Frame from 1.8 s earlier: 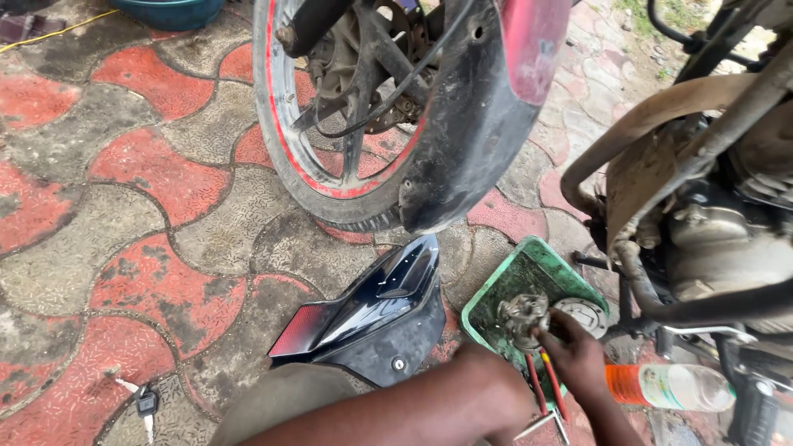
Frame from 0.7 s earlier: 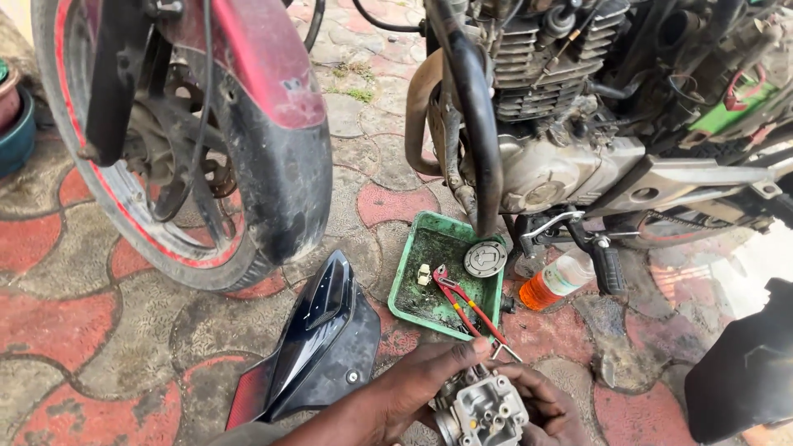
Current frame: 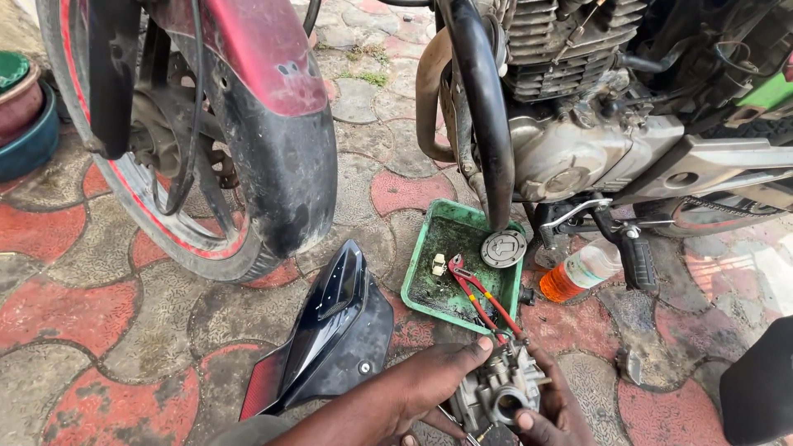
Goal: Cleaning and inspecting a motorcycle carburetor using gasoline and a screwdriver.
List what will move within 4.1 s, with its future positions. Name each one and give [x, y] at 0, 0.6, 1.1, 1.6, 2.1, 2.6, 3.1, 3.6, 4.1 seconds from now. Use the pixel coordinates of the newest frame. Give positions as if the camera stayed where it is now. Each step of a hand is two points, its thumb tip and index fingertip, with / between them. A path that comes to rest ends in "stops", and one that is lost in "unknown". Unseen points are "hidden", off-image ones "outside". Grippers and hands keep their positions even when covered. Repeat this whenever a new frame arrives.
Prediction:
silver metal carburetor: [498, 389] [499, 395] [402, 307] [418, 304] [420, 293] [412, 292] [413, 297] [416, 302] [396, 313]
small white carburetor float: [439, 264] [439, 264] [439, 264] [439, 264] [439, 264] [439, 264] [441, 272] [435, 367] [388, 369]
left hand: [481, 333]/[487, 358] [483, 345]/[479, 367] [394, 277]/[365, 283] [415, 276]/[382, 287] [416, 266]/[381, 276] [410, 268]/[377, 277] [411, 272]/[376, 279] [415, 279]/[378, 283] [397, 285]/[359, 282]
right hand: [525, 409]/[524, 344] [539, 417]/[520, 361] [476, 348]/[472, 323] [491, 342]/[496, 331] [461, 306]/[463, 303] [469, 297]/[466, 295] [449, 298]/[448, 283] [446, 393]/[447, 380] [401, 384]/[401, 369]

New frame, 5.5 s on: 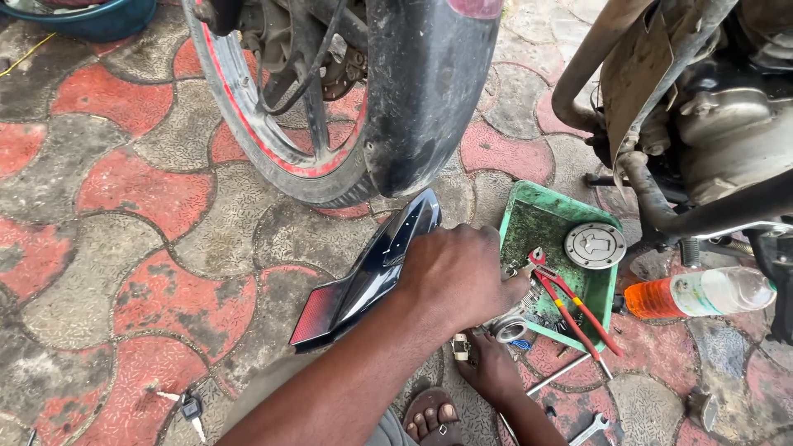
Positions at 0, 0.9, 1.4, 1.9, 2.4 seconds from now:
silver metal carburetor: [511, 310] [510, 315] [511, 319] [583, 359] [594, 438]
small white carburetor float: [461, 347] [466, 356] [469, 361] hidden hidden
left hand: [525, 286]/[474, 263] [527, 289]/[474, 266] [520, 292]/[481, 264] [559, 302]/[565, 332] [606, 392]/[569, 374]
right hand: [458, 365]/[468, 326] [449, 345]/[456, 327] [479, 351]/[485, 348] [615, 433]/[622, 390] outside/[648, 396]

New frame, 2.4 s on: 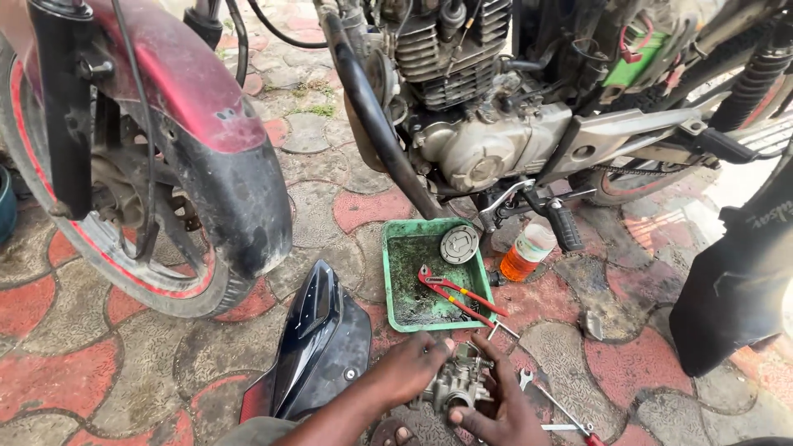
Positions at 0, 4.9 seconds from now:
silver metal carburetor: [456, 384] [302, 274]
left hand: [448, 347]/[434, 350] [310, 261]/[322, 255]

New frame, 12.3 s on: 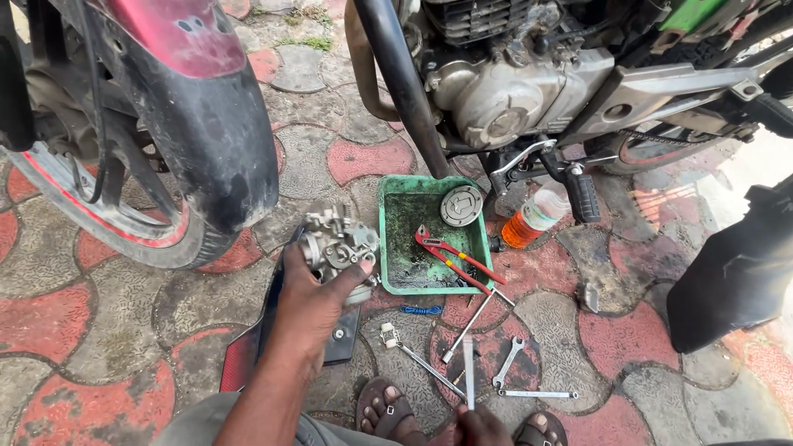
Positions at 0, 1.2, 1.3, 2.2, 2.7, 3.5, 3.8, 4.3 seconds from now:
silver metal carburetor: [338, 251] [432, 330] [431, 327] [425, 296] [420, 294] [415, 296] [415, 301] [399, 289]
red-handled screwdriver: [470, 390] hidden hidden [514, 391] stops
left hand: [367, 266]/[325, 237] [395, 332]/[424, 288] [395, 328]/[425, 282] [402, 318]/[407, 282] [390, 321]/[398, 280] [389, 319]/[395, 280] [388, 323]/[396, 285] [376, 314]/[378, 275]
right hand: [461, 410]/[458, 418] [441, 355]/[448, 300] [439, 357]/[445, 300] [413, 343]/[434, 314] [405, 374]/[432, 318] [387, 382]/[418, 317] [390, 369]/[430, 315] [398, 388]/[390, 380]

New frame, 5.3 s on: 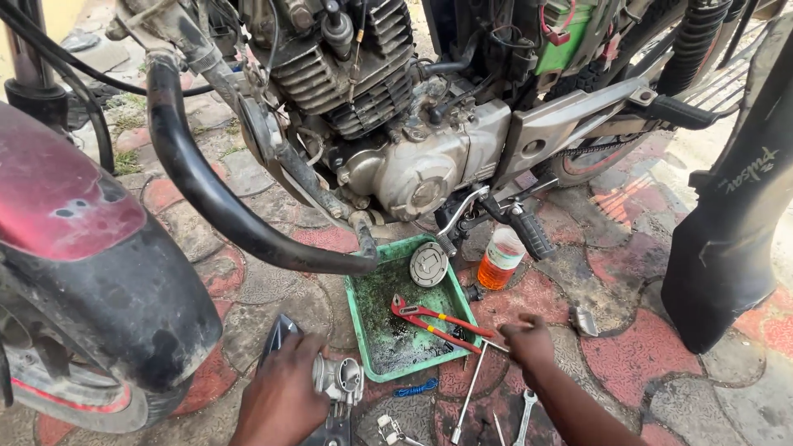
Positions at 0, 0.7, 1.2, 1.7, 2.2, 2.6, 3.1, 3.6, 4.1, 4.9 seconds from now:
silver metal carburetor: [338, 382] [361, 374] [381, 301] [396, 295] [403, 309] [398, 311] [397, 306] [402, 306] [394, 310] [390, 304]
plastic bottle of orange gasoline: [501, 259] [526, 274] [523, 385] [468, 414] [474, 401] [481, 395] [479, 401] stops
left hand: [314, 392]/[325, 339] [343, 394]/[349, 352] [349, 314]/[374, 278] [365, 304]/[389, 277] [373, 313]/[396, 289] [374, 319]/[386, 289] [370, 313]/[393, 284] [376, 305]/[409, 285] [377, 304]/[394, 284] [378, 308]/[377, 285]
right hand: [500, 327]/[520, 316] [517, 273]/[554, 264] [529, 343]/[531, 338] [439, 383]/[458, 379] [442, 376]/[462, 366] [449, 368]/[466, 362] [447, 376]/[472, 363] [448, 377]/[471, 363] [451, 380]/[469, 365] [450, 384]/[474, 372]

